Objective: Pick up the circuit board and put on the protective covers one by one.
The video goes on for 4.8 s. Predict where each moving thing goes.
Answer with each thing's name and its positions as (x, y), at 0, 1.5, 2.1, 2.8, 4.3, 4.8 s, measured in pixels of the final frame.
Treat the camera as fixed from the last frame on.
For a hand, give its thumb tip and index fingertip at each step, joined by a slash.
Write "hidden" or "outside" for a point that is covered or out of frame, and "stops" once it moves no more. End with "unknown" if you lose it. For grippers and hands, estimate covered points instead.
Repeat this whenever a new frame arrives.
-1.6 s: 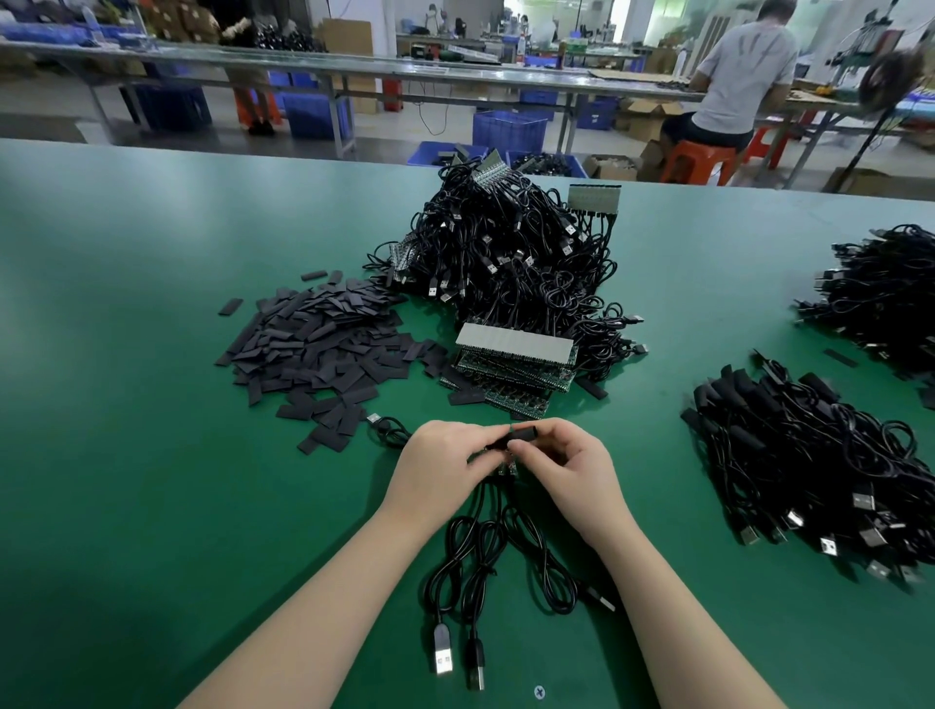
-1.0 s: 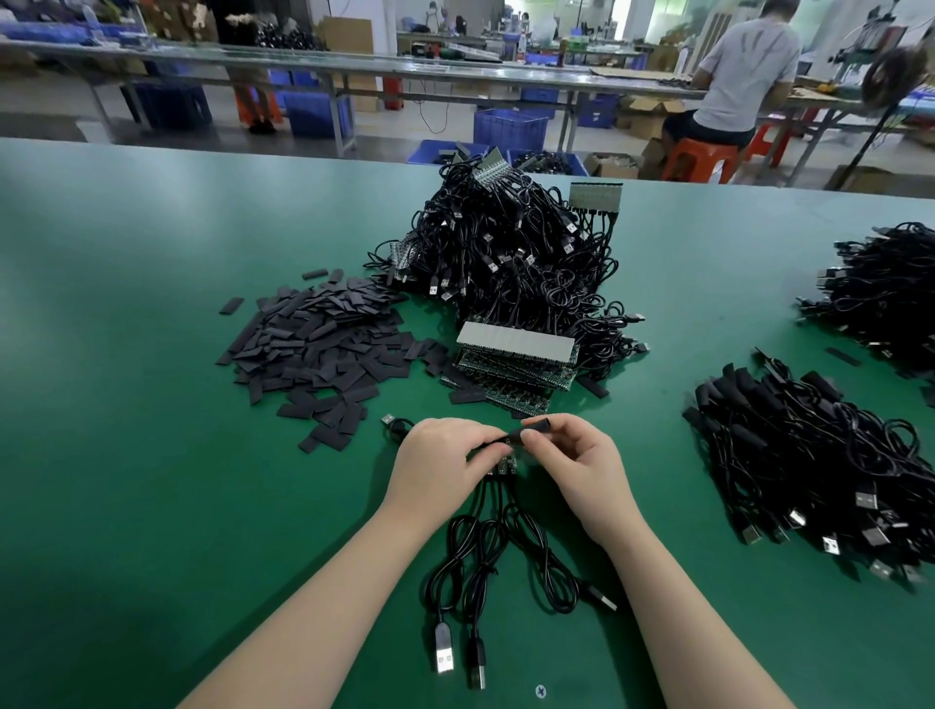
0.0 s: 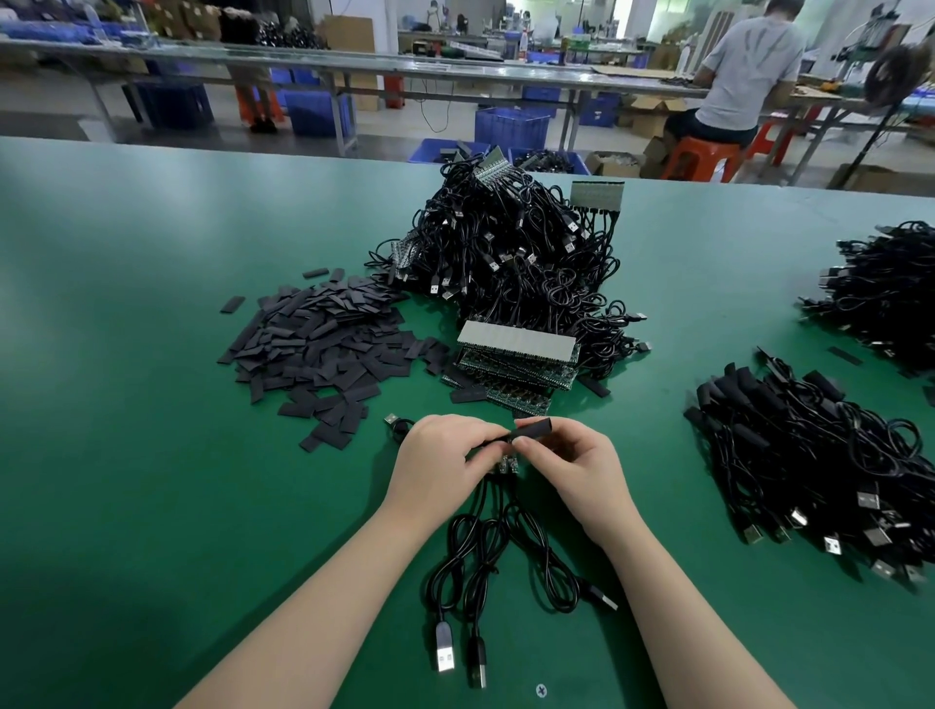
black USB cable with circuit board: (406, 430) (407, 429) (404, 428) (410, 435) (499, 440) (794, 364)
black protective sleeve: (535, 428) (539, 435) (521, 422) (530, 423) (569, 407) hidden
left hand: (506, 443)/(510, 433) (512, 448)/(511, 439) (512, 437)/(506, 432) (515, 446)/(510, 437) (506, 443)/(509, 432) (495, 421)/(504, 406)
right hand: (514, 441)/(515, 432) (516, 445)/(519, 430) (535, 425)/(536, 403) (542, 423)/(541, 397) (523, 434)/(518, 438) (823, 316)/(803, 320)

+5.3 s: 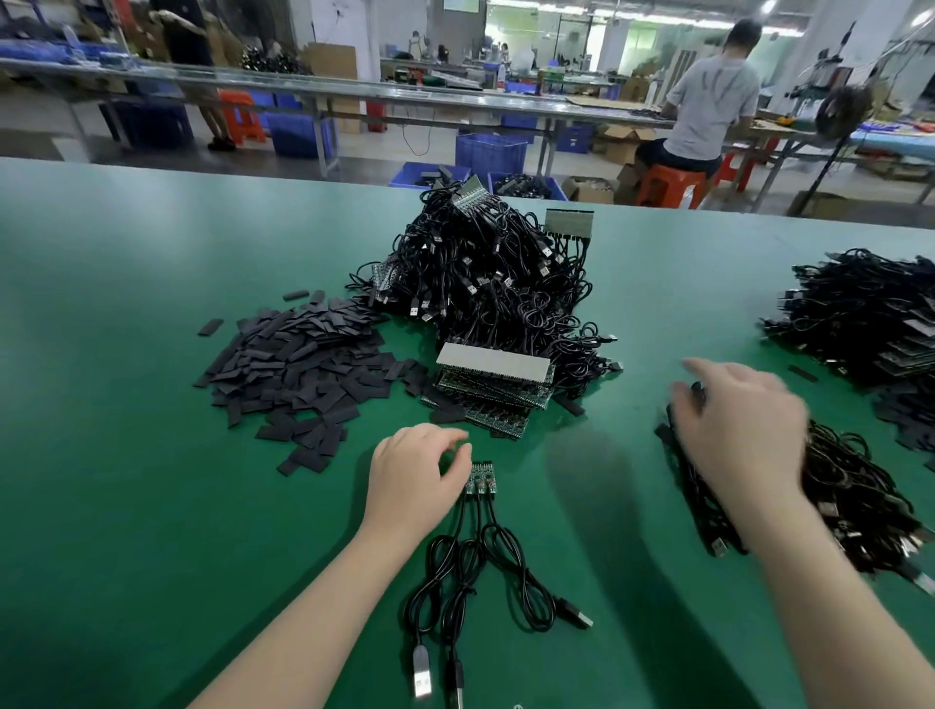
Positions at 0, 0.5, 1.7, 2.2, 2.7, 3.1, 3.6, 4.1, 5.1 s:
black USB cable with circuit board: (519, 576) (512, 570) (510, 574) (514, 577) (552, 479) (494, 402) (392, 489) (388, 490) (361, 500)
left hand: (465, 444)/(467, 430) (470, 457)/(475, 456) (482, 465)/(481, 459) (480, 466)/(474, 468) (486, 463)/(476, 426) (420, 420)/(426, 391) (335, 383)/(328, 346) (350, 365)/(355, 369) (489, 453)/(500, 423)
right hand: (683, 387)/(693, 369) (470, 474)/(479, 463) (479, 457)/(485, 460) (482, 461)/(491, 471) (635, 400)/(633, 407) (549, 340)/(552, 341) (478, 461)/(481, 456) (475, 462)/(476, 464) (497, 443)/(495, 431)

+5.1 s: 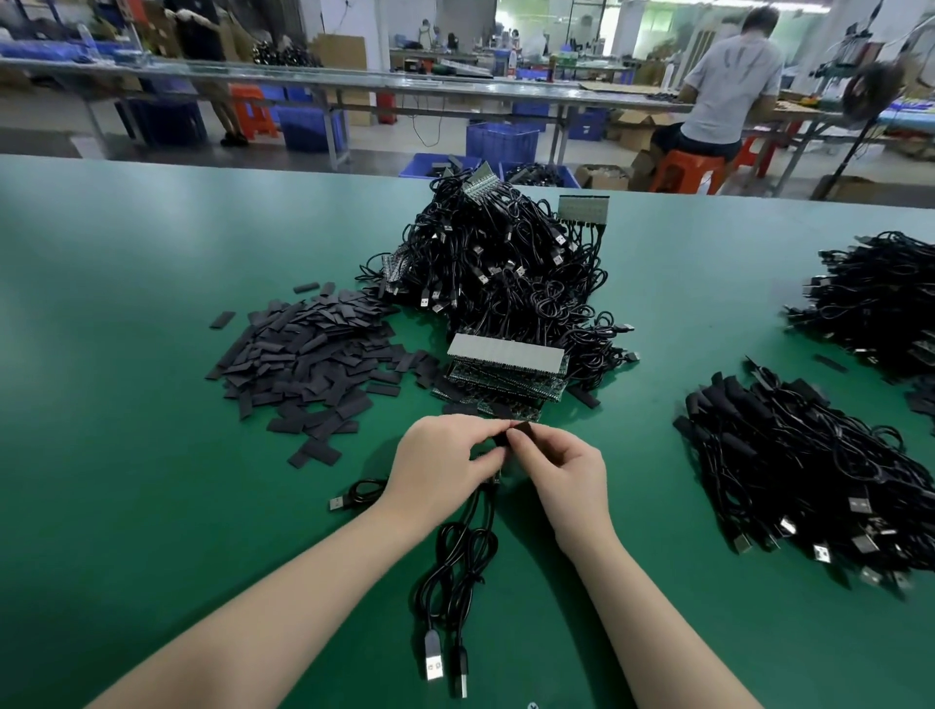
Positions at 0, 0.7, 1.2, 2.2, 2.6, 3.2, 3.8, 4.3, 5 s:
left hand: (502, 446)/(513, 415) (496, 454)/(504, 427) (489, 451)/(490, 432) (488, 457)/(492, 441) (487, 454)/(490, 433) stops
right hand: (511, 435)/(508, 423) (515, 436)/(519, 429) (523, 431)/(528, 423) (520, 439)/(524, 433) (520, 437)/(525, 434) (524, 435)/(529, 431) (520, 436)/(524, 431) (515, 442)/(519, 436) (506, 447)/(512, 440)

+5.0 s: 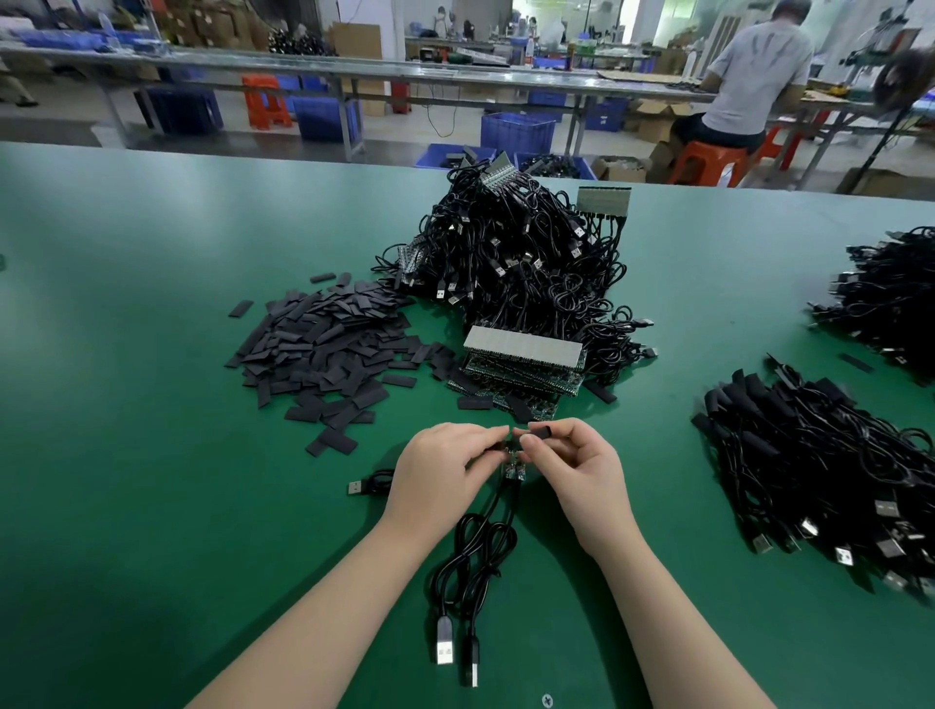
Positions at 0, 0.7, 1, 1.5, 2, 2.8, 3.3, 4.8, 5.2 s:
black USB cable with circuit board: (386, 481) (390, 481) (389, 482) (391, 480) (389, 480) (388, 480) (390, 480) (392, 471) (497, 447)
black protective sleeve: (536, 433) (532, 434) (530, 435) (529, 434) (528, 438) (515, 427) (519, 432) (538, 432) (586, 421)
right hand: (522, 440)/(528, 433) (516, 440)/(525, 432) (515, 441)/(523, 435) (503, 447)/(508, 443) (504, 447)/(507, 450) (504, 450)/(527, 392) (512, 452)/(522, 405) (519, 438)/(536, 398) (559, 418)/(551, 421)

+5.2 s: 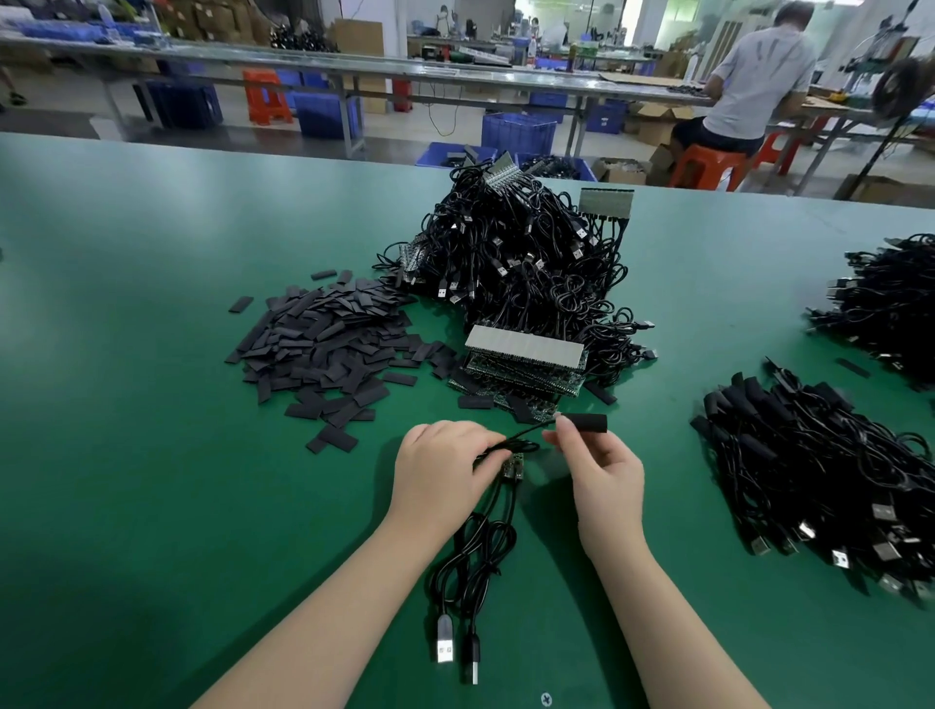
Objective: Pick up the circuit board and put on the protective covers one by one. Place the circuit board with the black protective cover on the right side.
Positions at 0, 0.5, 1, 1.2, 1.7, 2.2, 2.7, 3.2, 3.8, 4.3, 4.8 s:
black USB cable with circuit board: (497, 447) (650, 389) (812, 453) hidden hidden hidden hidden hidden hidden hidden hidden
black protective sleeve: (586, 422) (771, 390) hidden hidden hidden hidden hidden hidden hidden hidden hidden
black USB cable with circuit board: (486, 564) (486, 564) (486, 564) (486, 564) (483, 564) (489, 574) (498, 577) (493, 563) (492, 556) (565, 430) (440, 434)
left hand: (510, 448)/(504, 430) (489, 422)/(497, 405) (457, 409)/(471, 401) (464, 414)/(475, 406) (472, 425)/(473, 443) (456, 412)/(471, 419) (472, 417)/(483, 421) (495, 447)/(502, 434) (495, 447)/(492, 439) (504, 432)/(498, 409) (333, 344)/(342, 329)
right hand: (559, 419)/(552, 422) (692, 373)/(668, 374) (840, 413)/(839, 413) (806, 377)/(822, 366) (478, 454)/(491, 442) (477, 466)/(483, 457) (492, 444)/(484, 430) (500, 433)/(501, 430) (515, 430)/(516, 434) (640, 348)/(645, 346) (537, 418)/(542, 419)

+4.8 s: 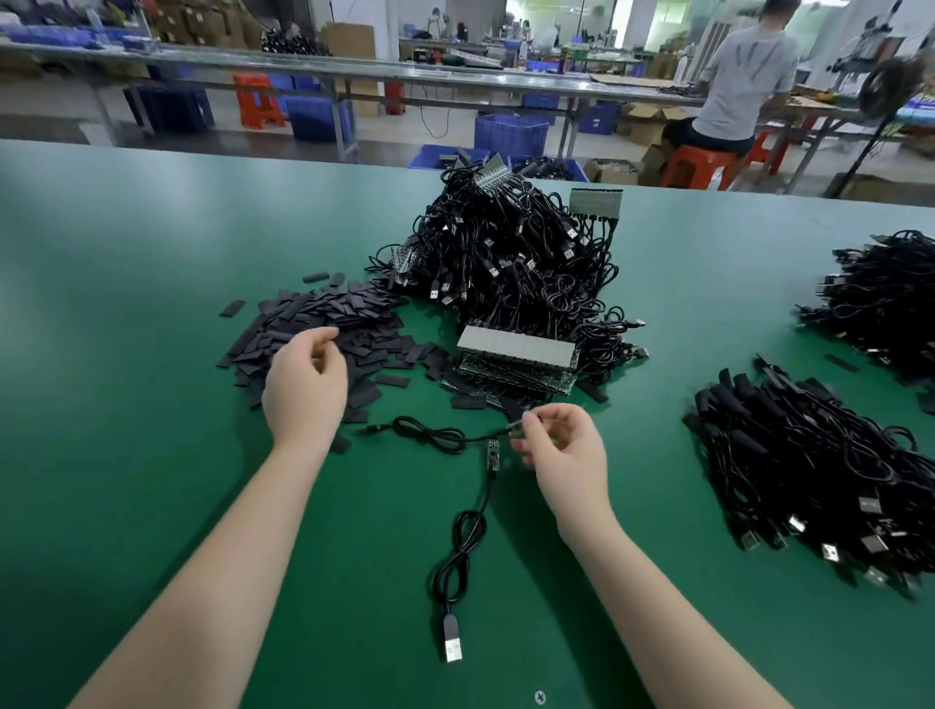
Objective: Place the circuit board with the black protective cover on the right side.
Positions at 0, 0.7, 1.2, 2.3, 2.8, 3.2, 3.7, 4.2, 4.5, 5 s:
black USB cable with circuit board: (431, 434) (405, 436) (400, 432) stops
left hand: (324, 346)/(333, 331) (393, 346)/(393, 349) (507, 431)/(521, 411) (497, 436)/(502, 419) (497, 441)/(498, 422) (500, 452)/(503, 431) (500, 445)/(500, 424) (496, 446)/(504, 426) stops
right hand: (529, 417)/(534, 418) (487, 452)/(497, 449) (519, 427)/(516, 417) (529, 431)/(532, 413) (522, 435)/(521, 417) (512, 439)/(509, 419) (519, 435)/(524, 424) (520, 438)/(524, 428) stops

